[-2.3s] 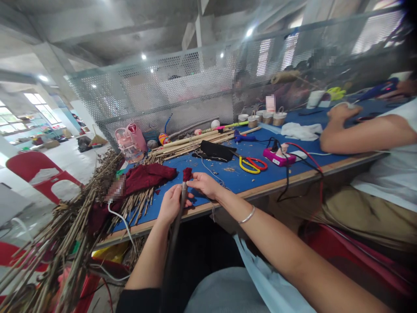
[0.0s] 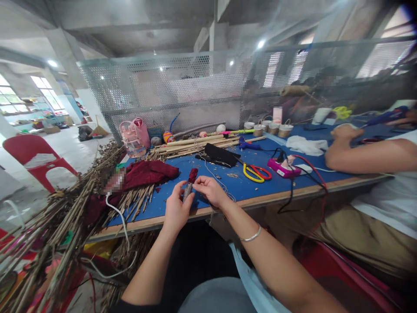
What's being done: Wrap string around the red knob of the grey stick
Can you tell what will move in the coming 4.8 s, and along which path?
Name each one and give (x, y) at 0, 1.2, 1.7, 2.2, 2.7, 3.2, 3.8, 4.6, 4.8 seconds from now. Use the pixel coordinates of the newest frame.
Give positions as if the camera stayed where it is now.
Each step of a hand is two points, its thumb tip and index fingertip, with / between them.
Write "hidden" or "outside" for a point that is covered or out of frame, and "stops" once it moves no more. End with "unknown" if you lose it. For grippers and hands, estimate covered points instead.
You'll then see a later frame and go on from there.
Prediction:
grey stick with red knob: (188, 191) (189, 191) (191, 189) (189, 189) (176, 214) (161, 232) (158, 221) (160, 179) (179, 182)
red and yellow handled scissors: (253, 171) (253, 171) (253, 171) (253, 171) (253, 171) (246, 169) (263, 180) (199, 138) (211, 125)
thin grey string: (220, 183) (213, 177) (212, 174) (222, 183) (223, 188) (205, 159) stops
left hand: (193, 194)/(188, 182) (193, 194)/(189, 189) (193, 191)/(191, 184) (194, 191)/(191, 184) (184, 188)/(187, 189) (172, 191)/(180, 190) (167, 173)/(175, 173) (144, 76)/(159, 96) (110, 98)/(127, 99)
right hand: (192, 185)/(196, 188) (196, 186)/(197, 190) (193, 184)/(191, 178) (191, 185)/(190, 181) (190, 213)/(187, 215) (250, 175)/(250, 169) (262, 190)/(261, 176) (192, 151)/(195, 122) (197, 140)/(201, 110)

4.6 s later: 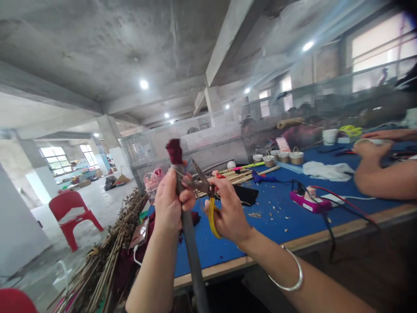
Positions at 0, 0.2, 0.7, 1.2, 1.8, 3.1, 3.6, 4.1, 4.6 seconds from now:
grey stick with red knob: (189, 233) (202, 234) (193, 240) (190, 247) (194, 250) (197, 248) (198, 248) (198, 248) (211, 260)
red and yellow handled scissors: (211, 193) (218, 185) (200, 226) (195, 229) (197, 233) (201, 235) (200, 233) (206, 233) (258, 205)
left hand: (175, 168)/(182, 173) (158, 183)/(165, 179) (174, 218)/(179, 208) (175, 223)/(179, 219) (180, 232)/(182, 224) (184, 234)/(186, 226) (185, 238)/(187, 229) (182, 234)/(184, 226) (172, 235)/(176, 224)
right hand: (208, 202)/(206, 181) (210, 194)/(209, 174) (196, 283)/(194, 215) (190, 293)/(188, 218) (192, 294)/(189, 223) (199, 283)/(195, 233) (195, 288)/(194, 229) (202, 271)/(196, 222) (259, 208)/(260, 201)

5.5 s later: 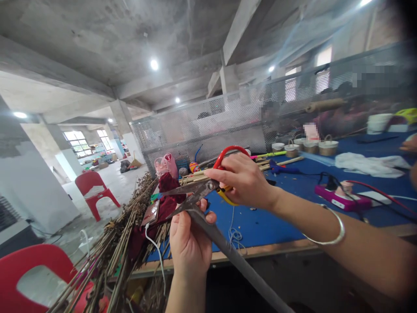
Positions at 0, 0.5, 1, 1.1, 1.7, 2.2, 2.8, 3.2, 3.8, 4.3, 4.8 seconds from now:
grey stick with red knob: (225, 247) (225, 249) (223, 248) (222, 248) (197, 246) (232, 244) (222, 259) (214, 251) (218, 206) (222, 251) (221, 255)
red and yellow handled scissors: (210, 185) (208, 186) (207, 187) (207, 187) (290, 210) (301, 207) stops
thin grey string: (234, 235) (234, 235) (234, 235) (234, 235) (234, 235) (254, 239) (249, 263) (238, 242) (238, 234) stops
left hand: (184, 209)/(190, 204) (184, 212)/(190, 207) (182, 210)/(189, 204) (181, 210)/(189, 205) (164, 198)/(172, 188) (240, 163)/(241, 172) (237, 204)/(239, 202) (228, 203)/(226, 204) (223, 206)/(220, 202) (230, 205)/(229, 206) (237, 212)/(227, 204)
right hand: (217, 182)/(207, 175) (216, 181)/(205, 176) (217, 177)/(203, 177) (217, 178)/(203, 177) (286, 207)/(282, 199) (253, 171)/(236, 161) (231, 237)/(224, 207) (227, 210)/(231, 215) (235, 212)/(232, 218) (242, 213)/(238, 219) (244, 218)/(239, 224)

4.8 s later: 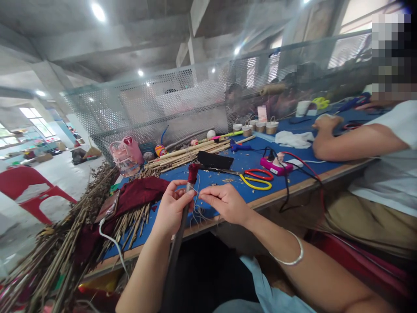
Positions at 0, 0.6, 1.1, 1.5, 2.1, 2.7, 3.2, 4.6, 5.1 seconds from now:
grey stick with red knob: (179, 235) (185, 228) (190, 192) (180, 228) (177, 228) (167, 213) (174, 223) (173, 197) (184, 184)
thin grey string: (197, 213) (203, 212) (201, 218) (199, 219) (200, 211) (196, 206) (197, 205) (197, 200) (197, 199)
left hand: (195, 190)/(187, 184) (195, 179)/(198, 181) (195, 190)/(184, 184) (192, 192)/(194, 195) (190, 185)/(185, 179) (174, 161)/(175, 155) (186, 181)/(180, 178) (183, 177)/(180, 181) (188, 182)/(183, 179)
right hand: (201, 195)/(198, 201) (200, 178)/(189, 177) (194, 184)/(187, 181) (190, 189)/(187, 186) (185, 179)/(185, 181) (171, 156)/(175, 154) (178, 181)/(180, 177) (184, 174)/(186, 180) (187, 172)/(187, 176)

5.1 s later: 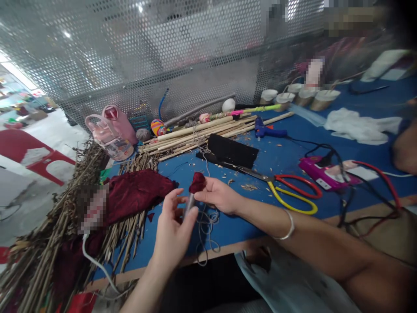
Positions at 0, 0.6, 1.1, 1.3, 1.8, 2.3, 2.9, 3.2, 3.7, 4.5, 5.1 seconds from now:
grey stick with red knob: (189, 209) (180, 240) (184, 199) (178, 241) (186, 208) (182, 239) (180, 242) (186, 211) (180, 241) (184, 208) (180, 206)
left hand: (196, 205)/(188, 193) (187, 197)/(193, 195) (191, 200)/(184, 198) (189, 198)/(186, 199) (194, 208)/(181, 192) (194, 203)/(196, 200) (188, 202)/(184, 196) (194, 208)/(182, 198) (192, 208)/(184, 199) (189, 208)/(184, 205) (187, 209)/(177, 195)
right hand: (194, 197)/(193, 193) (194, 195)/(188, 194) (191, 194)/(194, 196) (192, 193)/(198, 197) (192, 198)/(188, 192) (193, 198)/(194, 193) (193, 197)/(184, 190) (191, 197)/(186, 193) (192, 200)/(186, 196) (191, 200)/(185, 196) (191, 199)/(195, 206)

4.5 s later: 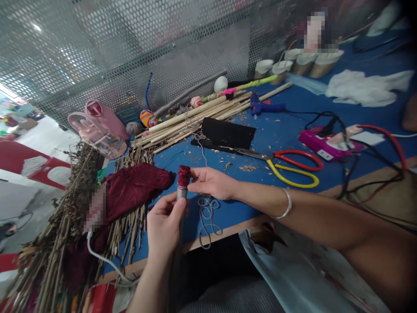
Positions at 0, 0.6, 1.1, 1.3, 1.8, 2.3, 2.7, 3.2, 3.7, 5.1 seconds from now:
grey stick with red knob: (180, 198) (177, 197) (179, 235) (180, 206) (179, 205) (180, 233) (178, 234) (178, 199) (179, 237) (183, 231)
thin grey string: (208, 215) (208, 217) (208, 216) (207, 217) (207, 216) (207, 217) (208, 217) (209, 217) (209, 217) (206, 225)
left hand: (185, 197)/(182, 195) (184, 198)/(174, 186) (183, 197)/(184, 190) (188, 204)/(175, 192) (185, 204)/(174, 194) (189, 203)/(184, 196) (182, 201)/(182, 196) (184, 200)/(176, 190) (180, 198)/(188, 196) (183, 201)/(178, 184)
right hand: (186, 189)/(180, 186) (186, 188)/(191, 194) (184, 190)/(181, 188) (183, 191)/(183, 189) (186, 188)/(188, 193) (185, 195)/(187, 187) (185, 190)/(181, 187) (184, 187)/(192, 192) (187, 194)/(184, 190) (186, 191)/(182, 185)

